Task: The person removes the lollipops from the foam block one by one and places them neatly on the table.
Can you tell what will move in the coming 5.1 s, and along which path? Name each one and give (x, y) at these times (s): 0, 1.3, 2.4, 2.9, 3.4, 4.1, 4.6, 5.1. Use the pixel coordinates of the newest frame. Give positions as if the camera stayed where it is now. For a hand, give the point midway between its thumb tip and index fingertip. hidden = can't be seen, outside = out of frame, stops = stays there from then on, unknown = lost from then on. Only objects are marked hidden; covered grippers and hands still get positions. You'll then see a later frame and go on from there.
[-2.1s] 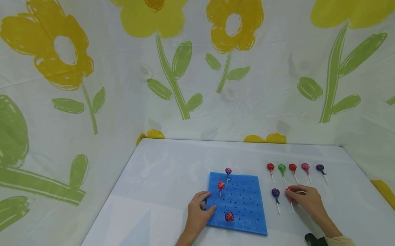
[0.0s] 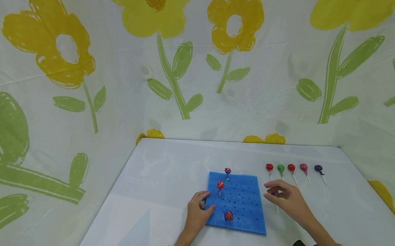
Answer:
dark purple lollipop with white stick: (229, 217) (229, 217) (236, 205) (251, 197) (263, 194) (281, 193) (290, 192) (300, 192)
right hand: (264, 190) (227, 216) (234, 204) (249, 195) (263, 193) (279, 191) (290, 188) (300, 187)

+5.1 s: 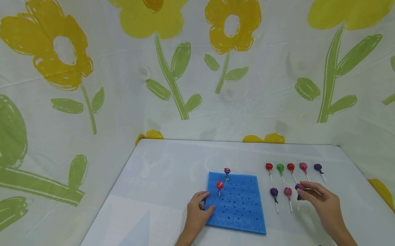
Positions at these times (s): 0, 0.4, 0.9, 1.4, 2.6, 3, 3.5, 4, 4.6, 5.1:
right hand: (299, 186) (300, 188) (301, 190) (300, 191) (303, 191) (302, 185) (285, 178) (268, 175) (249, 174) (236, 171)

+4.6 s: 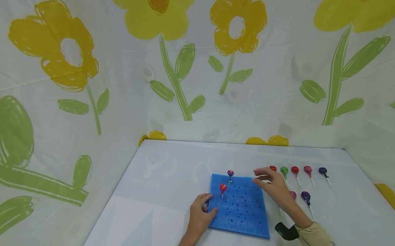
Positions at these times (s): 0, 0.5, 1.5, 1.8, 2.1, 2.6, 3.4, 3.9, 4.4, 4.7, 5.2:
purple-pink lollipop with green stick: (230, 176) (230, 176) (228, 177) (228, 178) (229, 177) (230, 176) (245, 175) (259, 175) (272, 177) (280, 178) (293, 181)
right hand: (253, 176) (239, 173) (226, 177) (226, 178) (226, 178) (228, 175) (244, 173) (258, 173) (271, 175) (280, 175) (293, 176)

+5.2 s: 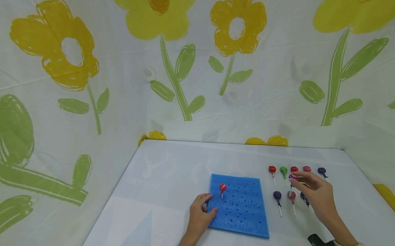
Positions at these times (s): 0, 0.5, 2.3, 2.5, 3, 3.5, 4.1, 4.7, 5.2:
purple-pink lollipop with green stick: (292, 180) (304, 183) (320, 198) stops
right hand: (292, 176) (303, 179) (319, 191) (318, 193) (318, 196) (318, 196) (318, 189) (294, 181) (275, 182)

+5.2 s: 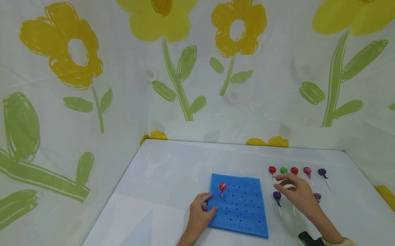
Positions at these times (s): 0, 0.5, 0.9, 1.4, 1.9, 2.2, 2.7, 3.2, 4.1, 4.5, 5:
red patterned lollipop: (223, 188) (223, 188) (223, 188) (223, 188) (222, 188) (223, 188) (223, 188) (229, 181) (251, 178) (264, 177) (280, 177)
right hand: (274, 182) (255, 183) (240, 184) (227, 186) (219, 187) (220, 188) (220, 188) (226, 180) (249, 176) (263, 174) (278, 174)

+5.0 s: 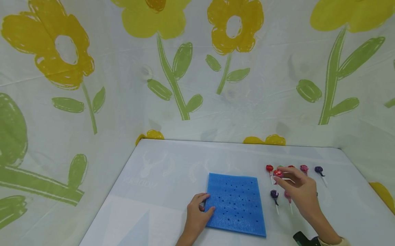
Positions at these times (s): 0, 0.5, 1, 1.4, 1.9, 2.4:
red patterned lollipop: (278, 176) (292, 177) (306, 180) (316, 182) (324, 185) (331, 191)
right hand: (276, 174) (291, 174) (307, 177) (315, 180) (324, 182) (332, 186)

